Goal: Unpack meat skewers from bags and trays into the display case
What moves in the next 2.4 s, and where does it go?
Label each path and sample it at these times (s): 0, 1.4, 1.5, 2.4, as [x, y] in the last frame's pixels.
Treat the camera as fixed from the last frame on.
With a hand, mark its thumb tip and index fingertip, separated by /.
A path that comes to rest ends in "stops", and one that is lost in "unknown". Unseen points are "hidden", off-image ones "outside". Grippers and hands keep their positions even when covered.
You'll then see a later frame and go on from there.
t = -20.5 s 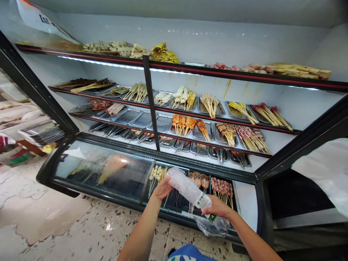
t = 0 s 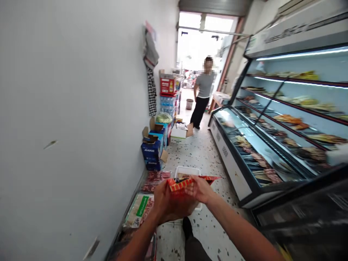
red bag of spicy pork skewers: [182, 197] [274, 127] [266, 123] [247, 100]
left hand: [175, 179]/[178, 182] [264, 112]/[260, 113] [258, 108]/[255, 110] [250, 98]/[247, 100]
right hand: [190, 177]/[189, 181] [284, 111]/[289, 117] [277, 109]/[281, 114] [254, 96]/[253, 100]

